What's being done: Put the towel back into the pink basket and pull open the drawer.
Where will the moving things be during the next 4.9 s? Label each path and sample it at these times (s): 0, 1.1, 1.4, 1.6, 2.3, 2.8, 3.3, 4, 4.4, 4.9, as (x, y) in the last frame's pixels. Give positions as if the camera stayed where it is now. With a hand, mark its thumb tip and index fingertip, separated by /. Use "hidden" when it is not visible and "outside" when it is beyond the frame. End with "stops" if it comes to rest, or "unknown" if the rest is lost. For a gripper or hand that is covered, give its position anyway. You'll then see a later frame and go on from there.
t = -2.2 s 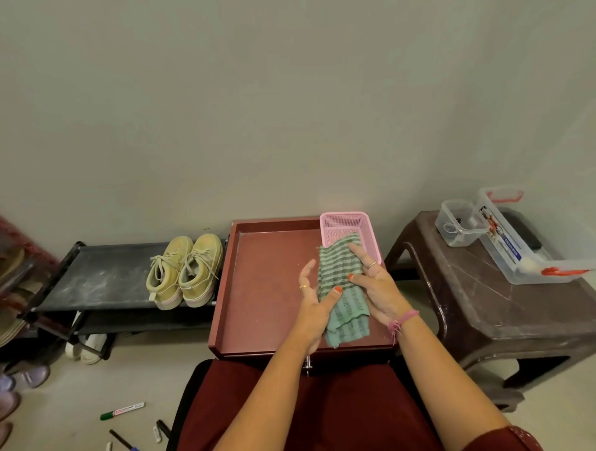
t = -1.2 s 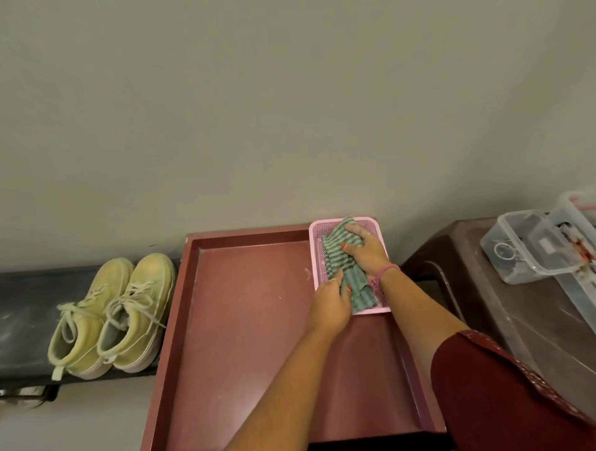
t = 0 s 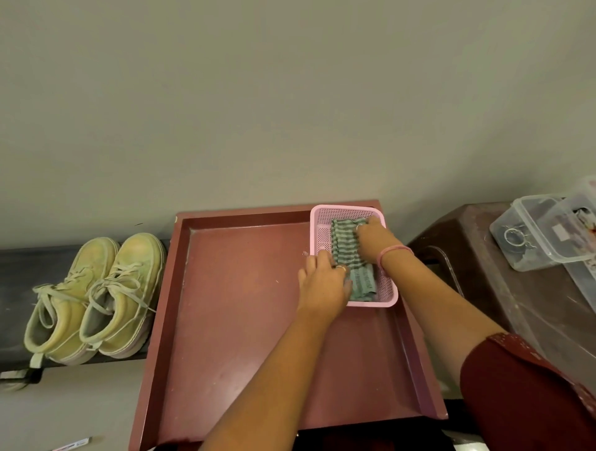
red-brown drawer: hidden hidden hidden hidden outside (293, 417) (298, 409) (303, 422) (305, 410) (309, 414)
left hand: (350, 278)/(345, 271) (320, 285)/(323, 280) (301, 286)/(301, 280) (276, 296)/(277, 288) (204, 389)/(206, 376) (206, 408)/(210, 393) (222, 422)/(227, 408) outside outside outside
right hand: (365, 237)/(358, 226) (396, 285)/(398, 281) (401, 286)/(402, 286) (401, 296)/(403, 294) (305, 426)/(307, 441) outside/(290, 438) outside/(292, 441) outside outside outside

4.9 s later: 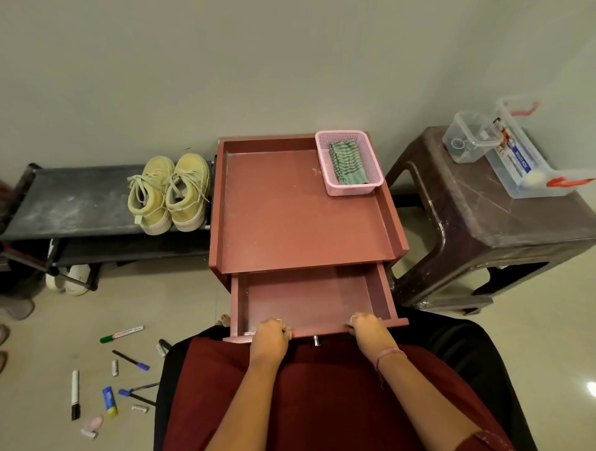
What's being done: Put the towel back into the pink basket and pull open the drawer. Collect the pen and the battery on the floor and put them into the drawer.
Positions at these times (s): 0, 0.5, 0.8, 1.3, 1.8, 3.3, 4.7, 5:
white marker with green cap: (122, 334) (122, 334) (122, 334) (122, 334) (122, 334) (115, 344) (154, 308) (164, 302)
white marker with black cap: (75, 394) (75, 394) (75, 394) (75, 394) (75, 394) (75, 394) (175, 323) (184, 316)
left hand: (288, 333)/(287, 335) (288, 329)/(287, 336) (277, 310)/(279, 308) (99, 321)/(103, 313) (95, 378)/(94, 372) (119, 339)/(121, 335) (161, 348)/(159, 343) (180, 358)/(173, 362)
right hand: (360, 325)/(349, 328) (362, 323)/(352, 325) (348, 320)/(344, 320) (189, 290)/(190, 296) (127, 302)/(126, 301) (117, 332)/(118, 334) (136, 323)/(144, 326) (148, 317)/(154, 320)

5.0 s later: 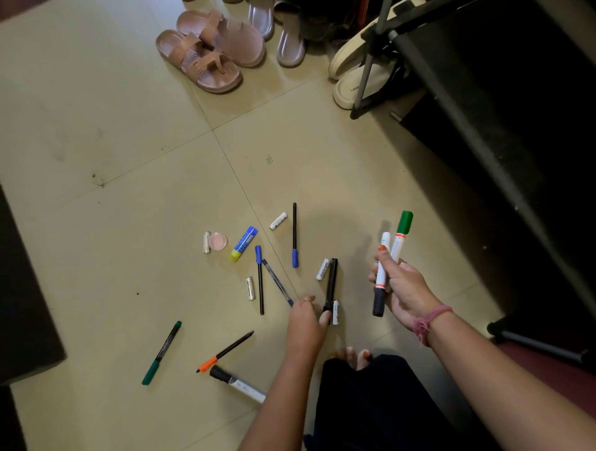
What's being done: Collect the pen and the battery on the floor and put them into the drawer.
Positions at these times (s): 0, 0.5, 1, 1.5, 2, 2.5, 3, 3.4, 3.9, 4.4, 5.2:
white marker with green cap: (399, 242) (360, 253) (228, 271) (243, 281) (246, 292) (227, 321) hidden hidden hidden hidden hidden
white marker with black cap: (382, 273) (362, 283) (311, 283) (334, 298) (325, 312) (355, 312) hidden hidden hidden hidden hidden
black marker: (331, 288) (318, 272) (297, 285) (326, 291) (320, 306) (343, 294) hidden hidden hidden hidden outside
white marker with black cap: (239, 385) (239, 385) (239, 385) (241, 385) (245, 382) (268, 313) hidden hidden hidden hidden outside
left hand: (329, 311)/(316, 298) (326, 299)/(322, 297) (285, 330)/(287, 320) (255, 384)/(257, 399) (252, 380)/(258, 389) (273, 323)/(284, 326) unknown
right hand: (377, 247)/(375, 259) (343, 257)/(350, 268) (258, 285)/(273, 283) (287, 287)/(305, 295) (285, 297)/(304, 304) (295, 264)/(321, 296) unknown

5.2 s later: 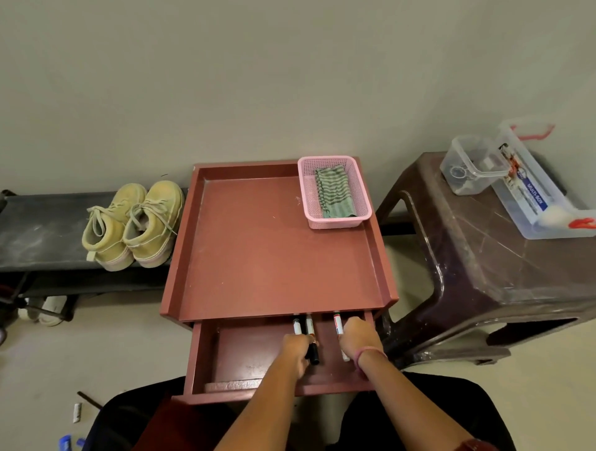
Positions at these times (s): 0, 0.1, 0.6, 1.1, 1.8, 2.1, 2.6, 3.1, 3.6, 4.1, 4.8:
white marker with green cap: (341, 333) (338, 326) (344, 331) (354, 340) stops
white marker with black cap: (312, 338) (311, 338) (312, 346) (303, 349) (315, 344) (341, 327) stops
black marker: (304, 331) (304, 331) (304, 339) (294, 344) (300, 341) (297, 341) (307, 341) (333, 335) stops
white marker with black cap: (298, 330) (298, 330) (298, 341) (289, 347) (294, 345) (292, 345) (301, 345) (288, 344) (301, 343) (320, 348) (334, 347)
left hand: (311, 343)/(314, 342) (311, 342)/(312, 340) (311, 353)/(311, 350) (303, 356)/(304, 354) (307, 356)/(306, 349) (305, 356)/(303, 352) (311, 356)/(314, 351) (295, 346)/(297, 350) (305, 359)/(309, 356) (301, 355)/(302, 348) (286, 355)/(285, 347)
right hand: (346, 332)/(343, 336) (348, 325)/(344, 328) (353, 335)/(347, 334) (350, 351)/(346, 352) (316, 341)/(317, 345) (350, 330)/(342, 316) (304, 339)/(312, 338) (341, 335)/(343, 328) (314, 334)/(321, 348) (318, 345)/(326, 349) (332, 350)/(343, 345)

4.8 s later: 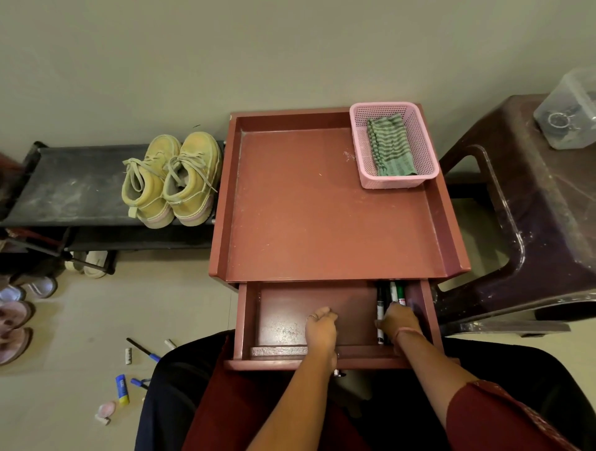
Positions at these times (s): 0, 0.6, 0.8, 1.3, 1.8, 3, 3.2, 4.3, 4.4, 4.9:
white marker with black cap: (380, 313) (371, 313) (372, 317) (369, 305) (381, 308) hidden hidden hidden hidden hidden
black pen with blue cap: (140, 383) (140, 383) (140, 383) (140, 383) (140, 383) (140, 383) (140, 383) (140, 383) (140, 383) (151, 379)
left hand: (333, 319)/(332, 312) (288, 348)/(286, 347) (287, 353)/(289, 343) (287, 332)/(291, 325) (287, 331)/(290, 324) (33, 415)/(39, 403) (40, 446)/(54, 428) (150, 389)/(147, 397) (154, 382)/(148, 395) (169, 375)/(169, 382)
right hand: (379, 317)/(389, 312) (374, 325)/(369, 320) (381, 334)/(371, 328) (363, 336)/(357, 325) (372, 336)/(371, 326) (92, 348)/(81, 350) (79, 356)/(72, 358) (157, 359)/(141, 362) (161, 361)/(142, 363) (159, 369)/(157, 353)

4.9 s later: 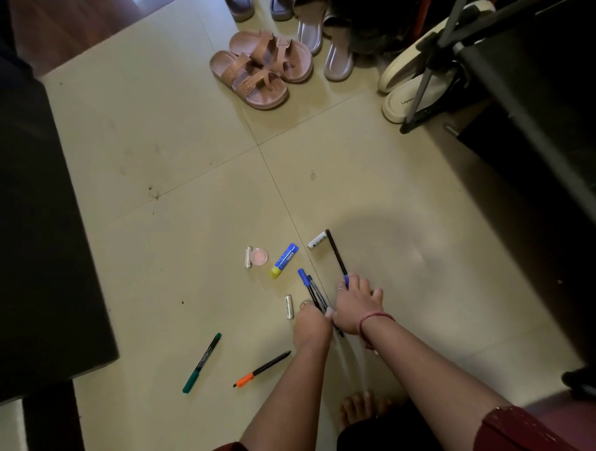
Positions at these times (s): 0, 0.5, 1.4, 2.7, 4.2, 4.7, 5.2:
black pen with blue cap: (338, 259) (370, 278) (360, 289) (420, 283) hidden hidden hidden
black pen with blue cap: (312, 293) (321, 298) (355, 306) (422, 303) hidden hidden hidden
blue ballpoint pen: (324, 305) (332, 306) (359, 321) (452, 338) hidden hidden hidden
black pen with orange cap: (262, 369) (262, 369) (268, 366) (302, 329) hidden hidden hidden
black pen with green cap: (202, 363) (202, 363) (202, 363) (311, 324) hidden hidden hidden
left hand: (326, 311)/(317, 314) (339, 308)/(337, 320) (257, 365)/(260, 351) (311, 300)/(328, 304) unknown
right hand: (333, 305)/(343, 279) (359, 303)/(351, 296) (343, 285)/(344, 301) (415, 289)/(388, 290) unknown

